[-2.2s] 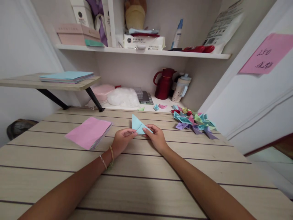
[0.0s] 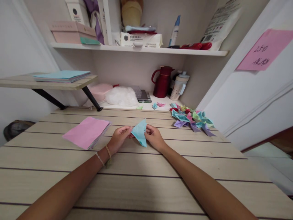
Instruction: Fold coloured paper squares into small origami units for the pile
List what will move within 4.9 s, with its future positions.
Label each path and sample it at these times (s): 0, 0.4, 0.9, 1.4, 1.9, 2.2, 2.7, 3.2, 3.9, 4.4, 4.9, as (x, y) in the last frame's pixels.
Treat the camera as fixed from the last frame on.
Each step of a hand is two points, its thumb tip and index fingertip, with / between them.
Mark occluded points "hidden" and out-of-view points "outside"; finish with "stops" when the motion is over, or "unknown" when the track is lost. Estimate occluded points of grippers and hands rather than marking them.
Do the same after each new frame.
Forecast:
light blue origami paper: (140, 132) (140, 138) (138, 133) (138, 133) (137, 130) (136, 130) (135, 134) (135, 129) (136, 129) (137, 130) (141, 133)
left hand: (133, 130)/(135, 131) (135, 132)/(135, 130) (135, 132)/(133, 131) (136, 137)/(135, 131) (133, 131)/(131, 129) (135, 134)/(132, 127) (136, 135)/(135, 136) (134, 132)/(134, 132) (134, 130)/(137, 129) (133, 131)/(137, 133) (137, 135)/(140, 130)
right hand: (141, 133)/(139, 129) (142, 135)/(138, 131) (142, 135)/(139, 132) (143, 129)/(141, 130) (144, 129)/(142, 128) (140, 133)/(139, 126) (141, 132)/(139, 133) (142, 131)/(140, 135) (141, 132)/(137, 137) (140, 134)/(140, 137) (142, 133)/(140, 130)

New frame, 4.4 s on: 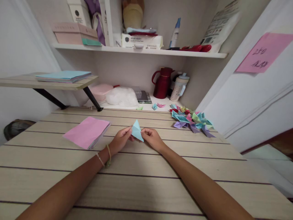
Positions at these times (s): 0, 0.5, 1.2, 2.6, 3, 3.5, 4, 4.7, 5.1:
light blue origami paper: (137, 131) (141, 133) (141, 137) (138, 131) (136, 132) (136, 132) (137, 132) (139, 135) (140, 137)
left hand: (133, 131)/(137, 133) (137, 135)/(140, 130) (138, 138)/(139, 129) (134, 131)/(134, 132) (133, 132)/(134, 131) (135, 134)/(135, 132) (136, 135)/(136, 135) (136, 133)/(137, 136) (139, 138)/(138, 134)
right hand: (140, 134)/(140, 137) (142, 133)/(140, 131) (141, 136)/(140, 135) (144, 129)/(141, 130) (142, 132)/(140, 130) (139, 135)/(137, 132) (141, 132)/(139, 136) (140, 138)/(136, 132) (141, 136)/(136, 134)

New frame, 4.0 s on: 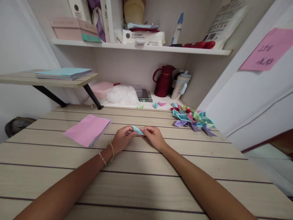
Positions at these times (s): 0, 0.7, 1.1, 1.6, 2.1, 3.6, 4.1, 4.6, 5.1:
light blue origami paper: (138, 130) (140, 134) (141, 136) (139, 131) (140, 133) (136, 135) (136, 132) stops
left hand: (137, 134)/(137, 134) (136, 131)/(138, 134) (139, 136)/(139, 132) (137, 134)/(136, 130) (137, 134)/(138, 134) (135, 131)/(135, 133) (134, 129)/(133, 124) (138, 136)/(137, 130) (137, 132)/(136, 131)
right hand: (142, 130)/(140, 134) (141, 136)/(137, 130) (142, 135)/(136, 132) (140, 134)/(138, 125) (140, 134)/(139, 132) (140, 133)/(139, 133) (140, 132)/(139, 132) (139, 134)/(138, 134) (136, 136)/(137, 135)

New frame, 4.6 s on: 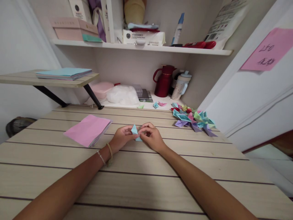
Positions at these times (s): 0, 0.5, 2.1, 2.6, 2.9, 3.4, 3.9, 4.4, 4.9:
light blue origami paper: (136, 132) (137, 132) (176, 106) stops
pink origami paper: (88, 130) (88, 130) (88, 130) (85, 128) (84, 128) (130, 128) (142, 128) (137, 128) (134, 125)
left hand: (138, 136)/(138, 130) (137, 132)/(136, 132) (104, 128)/(103, 130) unknown
right hand: (139, 134)/(139, 134) (137, 136)/(137, 135) (176, 112)/(176, 108) (140, 138)/(137, 128) (140, 139)/(136, 129) (138, 142)/(142, 120) (148, 132)/(146, 125) (147, 134)/(143, 128) (147, 129)/(148, 118)

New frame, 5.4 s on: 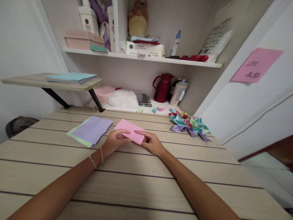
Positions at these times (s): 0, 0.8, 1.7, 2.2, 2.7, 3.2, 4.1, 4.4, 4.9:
pink origami paper: (130, 131) (133, 127) (134, 131) (137, 138) (137, 141) (138, 141) (135, 148) (133, 143) (136, 138)
left hand: (131, 141)/(130, 134) (131, 138)/(129, 129) (130, 138)/(130, 135) (132, 141)/(132, 140) (132, 143)/(133, 143) (132, 143)/(133, 143) (132, 143)/(133, 136) (131, 138)/(130, 136) (131, 138)/(130, 134)
right hand: (138, 145)/(135, 133) (141, 137)/(141, 136) (142, 136)/(141, 132) (140, 140)/(141, 141) (141, 140)/(143, 145) (142, 140)/(141, 144) (140, 144)/(135, 142) (139, 141)/(138, 141) (143, 136)/(140, 134)

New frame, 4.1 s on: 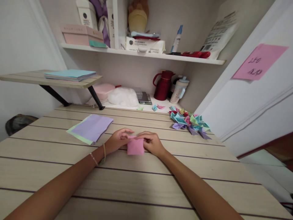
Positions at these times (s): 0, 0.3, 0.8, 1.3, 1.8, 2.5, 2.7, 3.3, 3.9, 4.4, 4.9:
pink origami paper: (136, 145) (134, 140) (137, 136) (134, 136) (132, 136) (134, 138) (136, 139) (136, 139) (136, 139) (137, 139) (138, 142)
left hand: (133, 140)/(133, 133) (131, 135)/(130, 134) (131, 135)/(130, 132) (131, 137)/(131, 132) (133, 139)/(134, 140) (133, 139)/(134, 140) (133, 139)/(134, 141) (133, 140)/(134, 142) (133, 138)/(130, 144) (134, 139)/(134, 143) (134, 139)/(136, 137)
right hand: (140, 142)/(135, 139) (139, 139)/(138, 139) (143, 134)/(140, 132) (139, 137)/(137, 134) (140, 136)/(138, 139) (140, 138)/(138, 140) (139, 138)/(137, 140) (139, 139)/(137, 141) (139, 139)/(137, 138) (140, 140)/(135, 138) (142, 140)/(136, 137)

